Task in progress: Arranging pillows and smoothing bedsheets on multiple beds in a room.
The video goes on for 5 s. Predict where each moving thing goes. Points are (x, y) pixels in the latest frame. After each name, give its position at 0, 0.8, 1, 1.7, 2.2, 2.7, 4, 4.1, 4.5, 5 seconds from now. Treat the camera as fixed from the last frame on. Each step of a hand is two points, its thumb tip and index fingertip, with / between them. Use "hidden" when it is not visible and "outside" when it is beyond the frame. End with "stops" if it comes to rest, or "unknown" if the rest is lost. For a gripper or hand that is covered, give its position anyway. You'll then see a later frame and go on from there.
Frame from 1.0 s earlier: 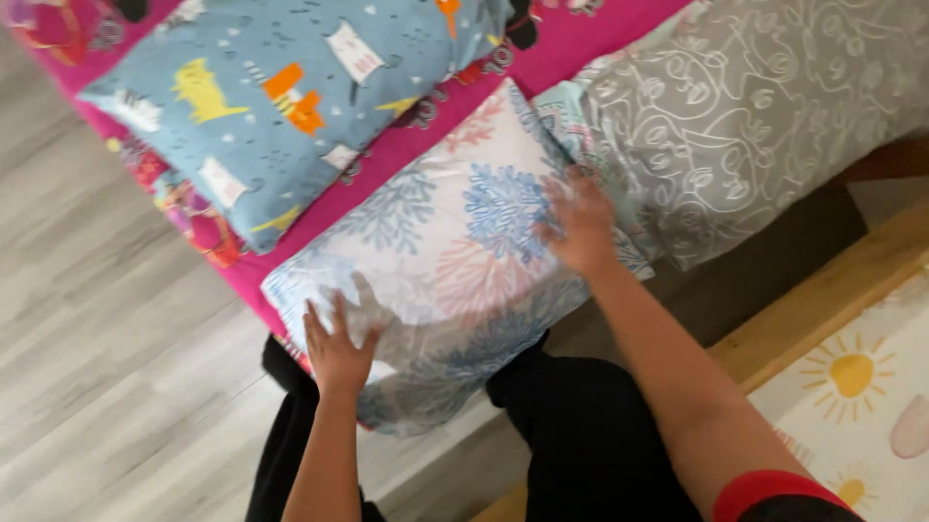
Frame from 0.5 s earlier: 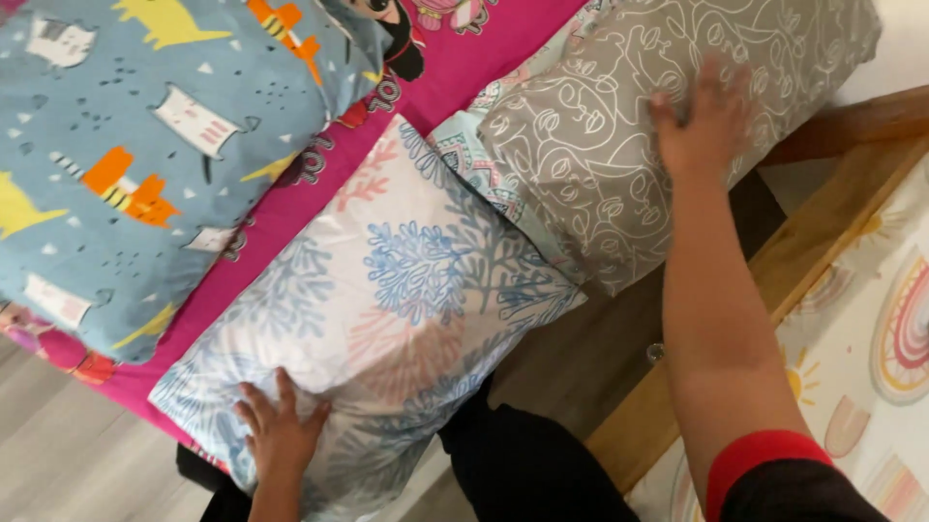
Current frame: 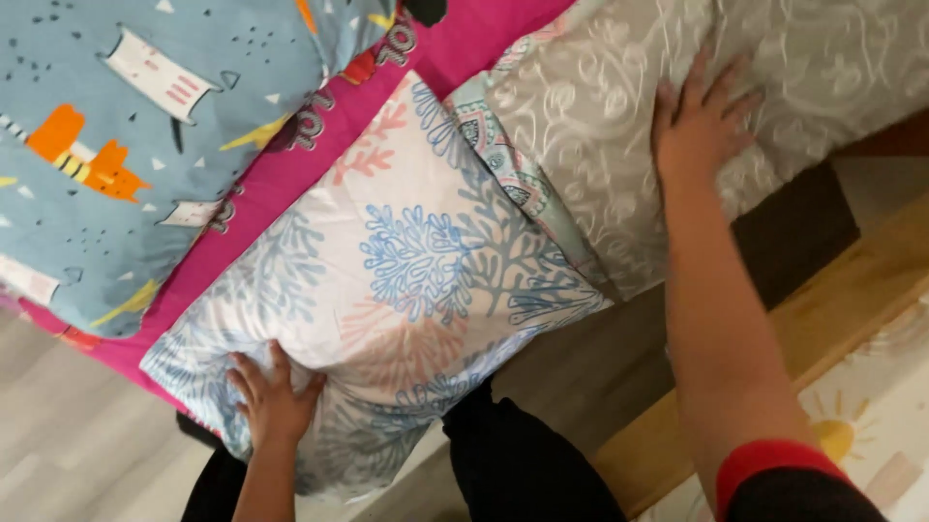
blue cat-print pillow: (109, 130) (109, 130) (109, 130) (246, 284) (351, 329) (364, 331) (359, 364) stops
white coral-print pillow: (370, 297) (376, 299) (370, 303) (437, 379) (437, 379) hidden hidden hidden hidden hidden
left hand: (322, 374)/(272, 343) (236, 381)/(216, 384) (230, 388)/(215, 394) outside/(69, 410) (264, 460)/(222, 435) (271, 463)/(210, 461) outside outside outside unknown
right hand: (668, 85)/(710, 49) (474, 231)/(498, 193) (401, 161)/(419, 114) (332, 291)/(373, 189) (528, 300)/(588, 250) (548, 310)/(572, 264) outside outside outside outside

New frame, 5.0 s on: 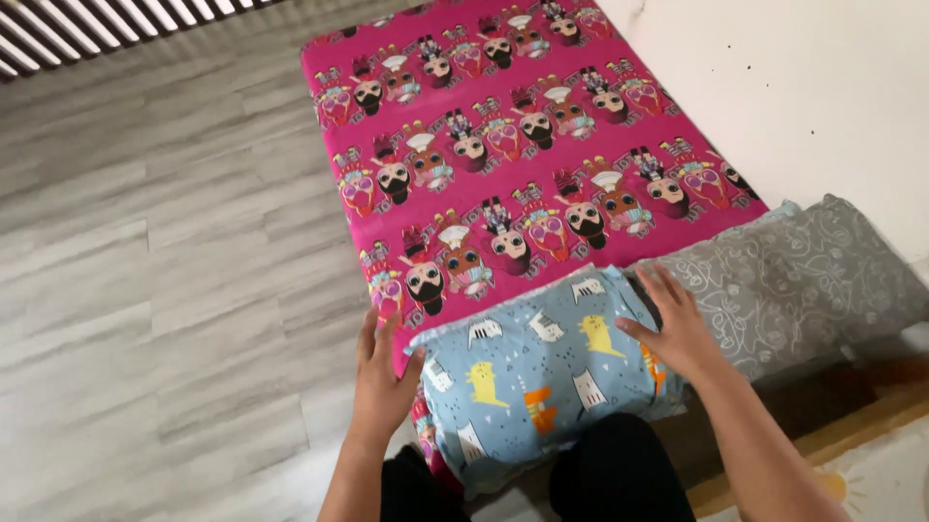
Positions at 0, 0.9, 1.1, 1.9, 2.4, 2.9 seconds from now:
left hand: (419, 351)/(401, 311) (327, 88)/(368, 56) (276, 141)/(339, 94) outside outside unknown
right hand: (617, 322)/(638, 265) (650, 419)/(760, 404) outside outside unknown

